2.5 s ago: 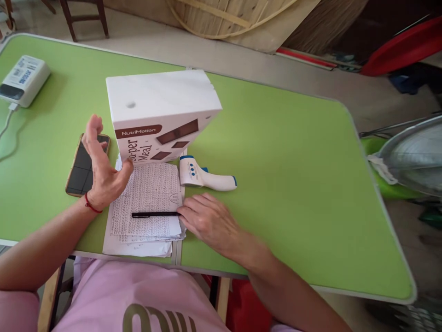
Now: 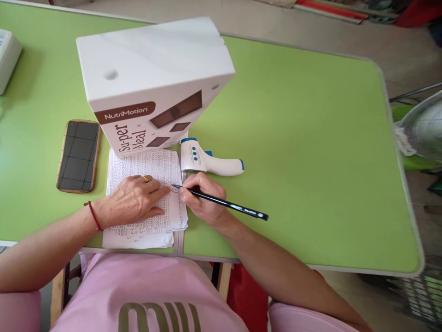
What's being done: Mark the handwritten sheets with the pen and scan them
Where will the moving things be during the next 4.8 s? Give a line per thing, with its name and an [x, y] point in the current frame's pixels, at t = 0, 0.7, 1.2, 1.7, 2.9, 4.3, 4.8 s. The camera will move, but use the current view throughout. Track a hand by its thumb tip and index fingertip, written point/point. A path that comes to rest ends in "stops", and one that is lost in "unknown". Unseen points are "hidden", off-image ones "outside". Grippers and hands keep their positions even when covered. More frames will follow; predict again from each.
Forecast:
white NutriMotion Super Meal box: [153, 92] [153, 92] [153, 92] [153, 92] [153, 92] [137, 96] [158, 130]
black pen: [221, 201] [223, 202] [231, 202] [227, 201] [234, 201] [160, 215] [163, 214]
left hand: [162, 210]/[166, 191] [162, 210]/[166, 191] [162, 210]/[166, 191] [162, 210]/[166, 191] [162, 209]/[165, 191] [130, 144]/[102, 117] [135, 153]/[123, 134]
right hand: [181, 188]/[187, 195] [183, 186]/[189, 194] [187, 186]/[192, 193] [186, 186]/[192, 194] [188, 184]/[193, 190] [178, 210]/[177, 209] [180, 207]/[180, 205]

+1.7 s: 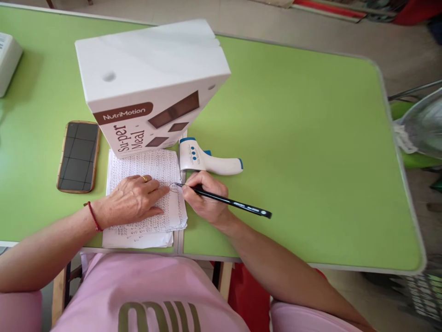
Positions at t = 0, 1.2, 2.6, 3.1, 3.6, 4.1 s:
white NutriMotion Super Meal box: [151, 92] [151, 92] [136, 98] [157, 131] stops
white and blue handheld infrared scanner: [207, 160] [207, 160] [207, 160] [207, 160] [209, 160] [179, 206]
black pen: [224, 200] [232, 200] [159, 214] [162, 214] [144, 216] [144, 216]
left hand: [161, 210]/[165, 191] [162, 209]/[165, 191] [128, 145]/[101, 119] [134, 154]/[122, 135] [134, 155]/[122, 133] [138, 152]/[124, 134]
right hand: [185, 186]/[191, 193] [187, 184]/[192, 189] [177, 209]/[176, 209] [179, 206]/[179, 205] [203, 171]/[206, 150] [170, 233]/[170, 215]

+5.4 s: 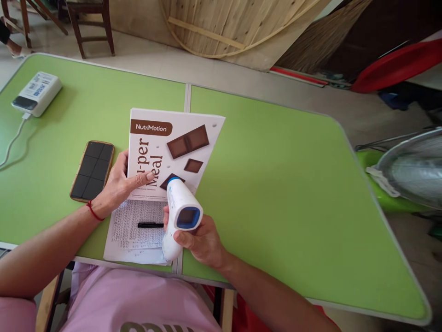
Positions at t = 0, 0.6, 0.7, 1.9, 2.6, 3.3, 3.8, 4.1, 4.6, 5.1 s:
white NutriMotion Super Meal box: [171, 155] [173, 155] [173, 155] [168, 130] [160, 124] [148, 118] [163, 125] [165, 133] [167, 138] [163, 133]
white and blue handheld infrared scanner: [180, 216] [180, 216] [180, 216] [206, 182] [216, 184] stops
black pen: [151, 225] [151, 225] [151, 225] [151, 225] [167, 225] [179, 249] [182, 238] [183, 238] [186, 236] [235, 225]
stack of handwritten sheets: [137, 232] [137, 232] [137, 232] [137, 232] [137, 232] [146, 215] [149, 210] [148, 211] [149, 208] [152, 207]
left hand: [154, 176]/[141, 153] [155, 176]/[145, 152] [155, 176]/[145, 152] [150, 173]/[132, 132] [145, 166]/[126, 130] [141, 159]/[122, 125] [147, 166]/[133, 135] [145, 166]/[139, 140] [151, 171]/[142, 154] [145, 183]/[107, 162]
right hand: [172, 233]/[171, 230] [173, 235]/[174, 231] [172, 235]/[175, 231] [199, 198]/[200, 180] [182, 221]/[185, 227] [157, 267]/[153, 232] [160, 248]/[154, 220] [160, 250]/[154, 220] [163, 243]/[157, 219] [197, 208]/[184, 196]

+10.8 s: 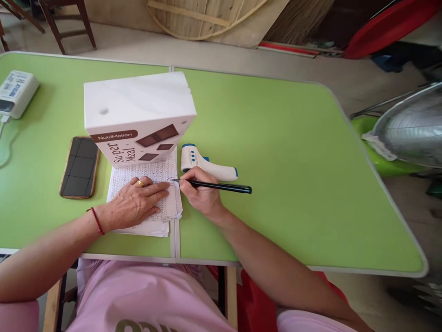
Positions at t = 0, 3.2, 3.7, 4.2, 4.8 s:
white NutriMotion Super Meal box: [139, 120] hidden [140, 120] [146, 128] [153, 138]
black pen: [213, 185] [201, 172] [167, 196] [162, 215] [163, 214]
right hand: [182, 180]/[185, 185] [210, 175]/[207, 167] [187, 185]/[177, 184] [174, 208]/[168, 207] [172, 207]/[166, 205]

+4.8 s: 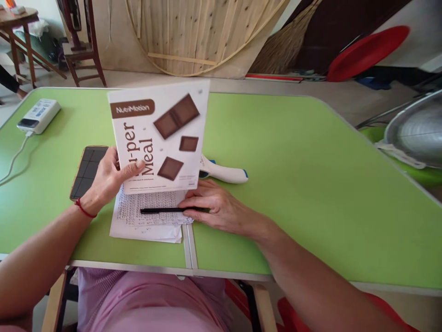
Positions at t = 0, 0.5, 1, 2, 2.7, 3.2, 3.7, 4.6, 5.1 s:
white NutriMotion Super Meal box: [160, 137] [164, 149] [165, 150] [167, 150] [166, 150] [165, 149] [167, 150] [161, 123] [147, 121]
white and blue handheld infrared scanner: [218, 172] [214, 170] [246, 176] [182, 211] [181, 211] [180, 211] [181, 211] [202, 186] [197, 167]
black pen: [173, 210] [153, 211] stops
left hand: [144, 162]/[138, 150] [153, 181]/[146, 155] [154, 182]/[147, 155] [156, 183]/[146, 158] [155, 182]/[145, 158] [157, 184]/[149, 159] [160, 185]/[153, 161] [148, 170]/[129, 135] [140, 161]/[119, 128]
right hand: [182, 211]/[176, 209] [208, 175]/[210, 158] [220, 195]/[208, 179] [177, 230]/[175, 222] [176, 229]/[175, 226] [177, 229]/[175, 224] [177, 230]/[174, 224] [196, 204]/[192, 201] [200, 175]/[195, 161]

